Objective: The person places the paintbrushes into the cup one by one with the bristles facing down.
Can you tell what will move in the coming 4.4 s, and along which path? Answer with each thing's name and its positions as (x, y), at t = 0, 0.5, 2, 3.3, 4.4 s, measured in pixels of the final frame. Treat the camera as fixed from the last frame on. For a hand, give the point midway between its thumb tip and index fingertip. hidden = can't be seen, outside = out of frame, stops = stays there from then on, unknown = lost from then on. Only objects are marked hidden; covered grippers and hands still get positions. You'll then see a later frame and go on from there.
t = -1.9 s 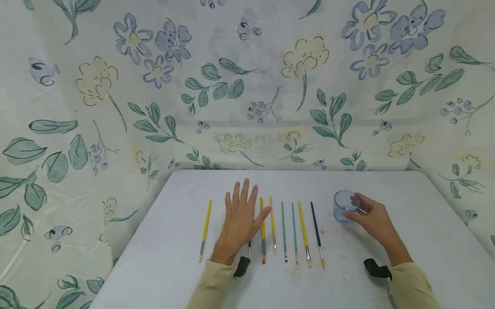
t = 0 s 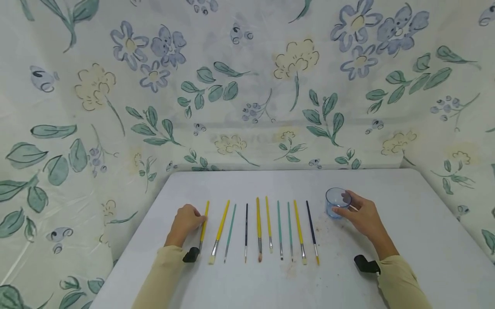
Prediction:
yellow paintbrush with narrow tip: (203, 229) (202, 231) (216, 214) (242, 194) (276, 179)
left hand: (191, 218) (192, 218) (201, 199) (224, 183) (257, 170)

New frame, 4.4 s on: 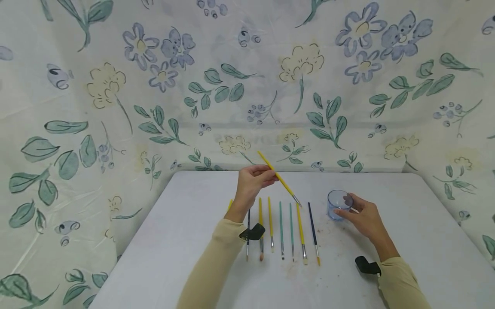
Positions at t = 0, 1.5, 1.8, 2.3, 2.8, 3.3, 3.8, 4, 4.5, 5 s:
yellow paintbrush with narrow tip: (280, 179) (321, 182) (323, 186) (327, 188) stops
left hand: (261, 170) (303, 174) (306, 178) (305, 180) (284, 179) (235, 179) (211, 194) (212, 201) (212, 212) (214, 216)

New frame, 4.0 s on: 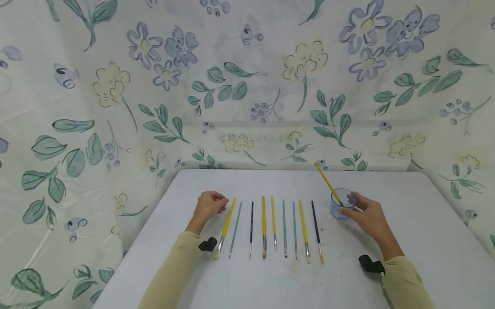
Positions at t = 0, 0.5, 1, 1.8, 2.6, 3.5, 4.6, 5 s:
yellow paintbrush with wide pale bristles: (226, 227) (226, 227) (226, 227) (226, 228) (224, 219) (239, 213) (265, 194) (274, 190)
left hand: (215, 199) (215, 210) (218, 214) (218, 215) (214, 204) (222, 193) (245, 181) (254, 179)

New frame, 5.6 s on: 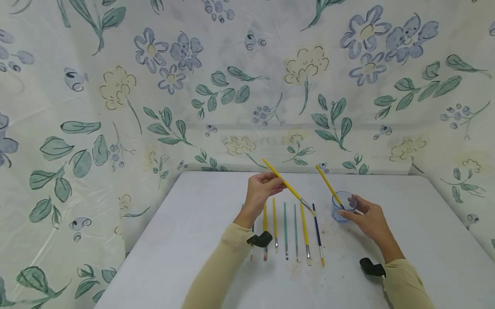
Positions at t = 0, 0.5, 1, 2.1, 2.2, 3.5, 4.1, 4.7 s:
yellow paintbrush with wide pale bristles: (288, 186) (299, 183) (308, 182) (321, 185) (322, 185) (329, 193) stops
left hand: (269, 178) (279, 175) (288, 173) (303, 178) (304, 179) (293, 183) (254, 187) (228, 207)

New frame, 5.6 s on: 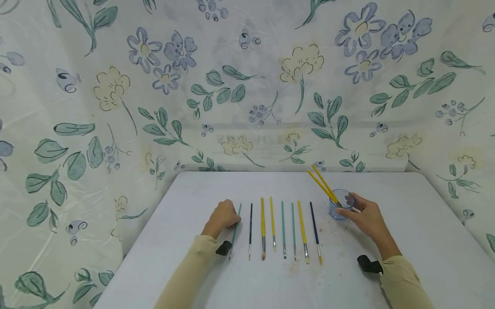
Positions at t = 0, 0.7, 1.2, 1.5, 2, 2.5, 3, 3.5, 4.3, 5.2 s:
thin teal paintbrush: (234, 232) (234, 228) (240, 221) (248, 213) (260, 207) (277, 198) (289, 187) (299, 183) (311, 185) (321, 192)
left hand: (225, 219) (226, 217) (230, 207) (235, 200) (244, 193) (258, 185) (270, 180) (279, 178) (290, 177) (301, 185)

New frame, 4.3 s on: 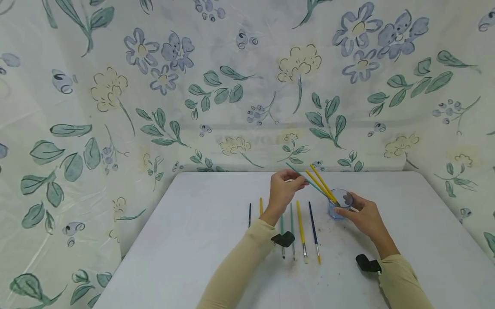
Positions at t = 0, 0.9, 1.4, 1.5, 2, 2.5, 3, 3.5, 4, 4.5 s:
thin teal paintbrush: (311, 184) (320, 190) (326, 196) stops
thin black paintbrush: (249, 224) (249, 224) (249, 224) (249, 224) (249, 224) (249, 224) (249, 224) (249, 224) (243, 236) (243, 233)
left hand: (290, 177) (301, 185) (304, 190) (304, 191) (284, 193) (248, 197) (237, 211) (237, 218) stops

